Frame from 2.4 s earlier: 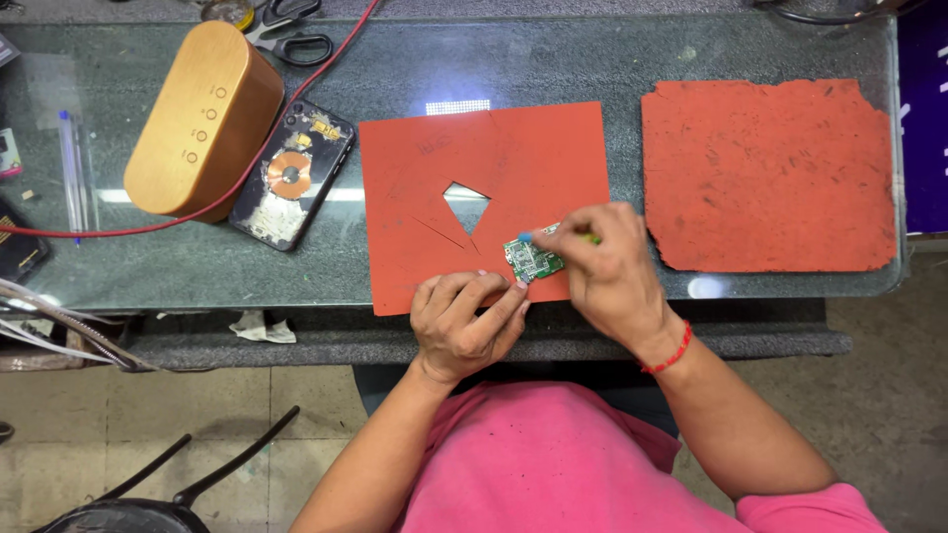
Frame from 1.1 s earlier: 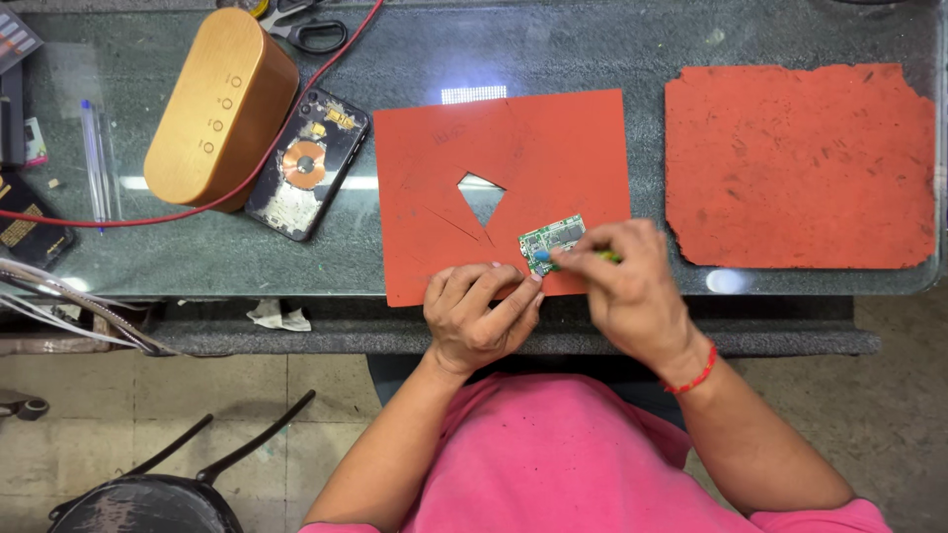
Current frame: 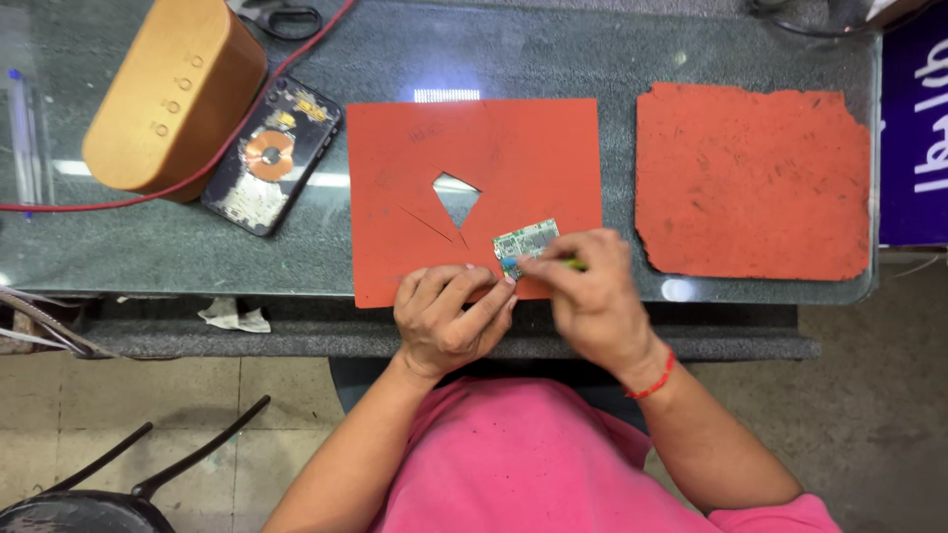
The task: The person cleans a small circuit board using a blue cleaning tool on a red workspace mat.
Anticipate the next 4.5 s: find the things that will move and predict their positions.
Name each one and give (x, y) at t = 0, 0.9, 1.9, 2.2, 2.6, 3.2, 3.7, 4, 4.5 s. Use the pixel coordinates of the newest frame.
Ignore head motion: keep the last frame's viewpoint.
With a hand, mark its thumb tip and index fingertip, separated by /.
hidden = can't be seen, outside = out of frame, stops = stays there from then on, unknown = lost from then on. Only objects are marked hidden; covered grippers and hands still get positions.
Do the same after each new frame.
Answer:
small brush with blue head and yellow-green handle: (511, 264) (548, 227) (542, 241) (530, 258) (548, 234) (500, 259) (494, 250) (513, 250) (509, 249)
right hand: (567, 266)/(536, 254) (581, 248)/(554, 240) (591, 250)/(557, 249) (578, 247)/(548, 248) (585, 235)/(559, 235) (558, 252)/(527, 249) (537, 251)/(511, 248) (562, 247)/(530, 244) (556, 259)/(523, 251)

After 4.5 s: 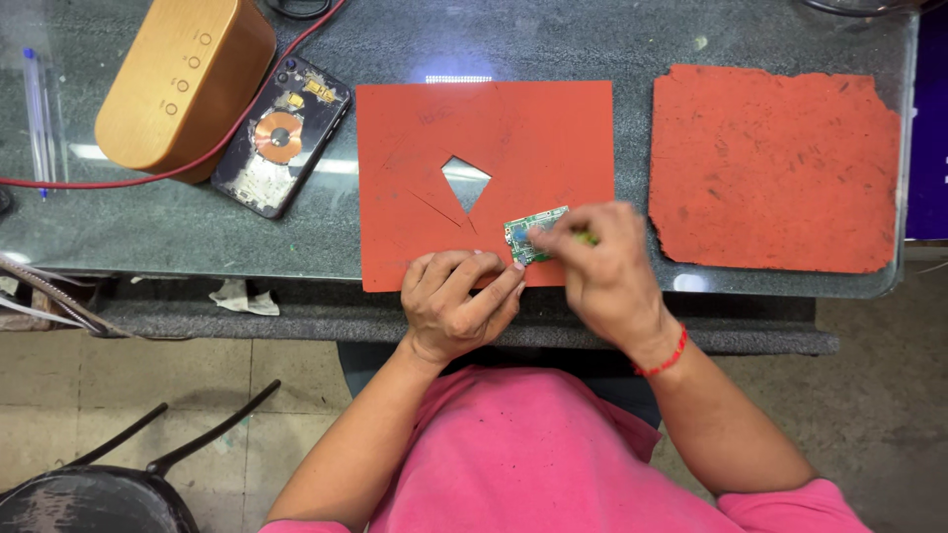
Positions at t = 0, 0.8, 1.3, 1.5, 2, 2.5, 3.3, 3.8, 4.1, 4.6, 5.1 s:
small brush with blue head and yellow-green handle: (523, 235) (526, 229) (558, 211) (531, 216) (561, 202) (526, 227) (542, 229) (560, 233) (550, 264) (530, 253) (538, 241)
right hand: (570, 247)/(538, 238) (581, 243)/(555, 225) (602, 214)/(577, 211) (591, 215)/(559, 214) (589, 207)/(560, 205) (581, 225)/(544, 233) (582, 234)/(551, 238) (606, 249)/(571, 242) (604, 261)/(575, 254) (593, 261)/(560, 244) (589, 248)/(560, 236)

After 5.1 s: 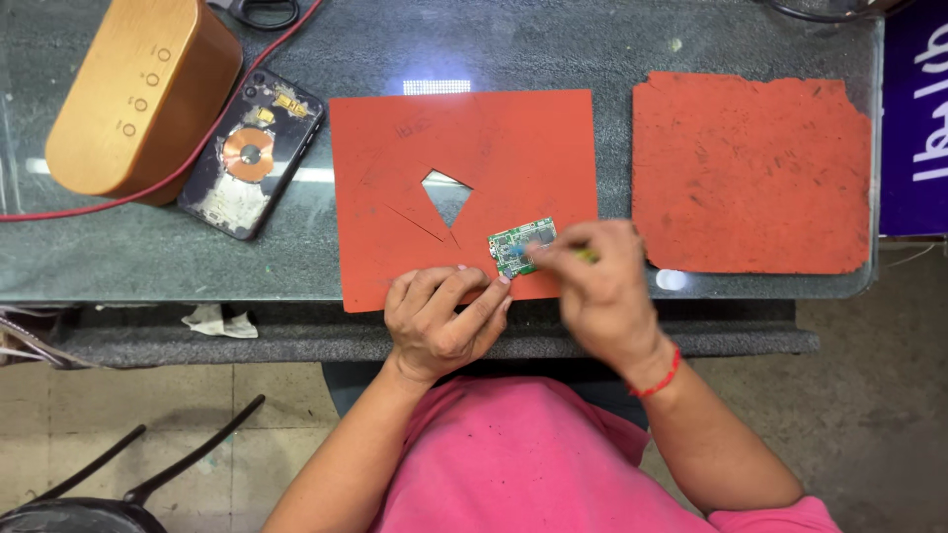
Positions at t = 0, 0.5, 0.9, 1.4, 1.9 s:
small brush with blue head and yellow-green handle: (518, 249) (526, 242) (531, 228) (533, 221) (536, 237)

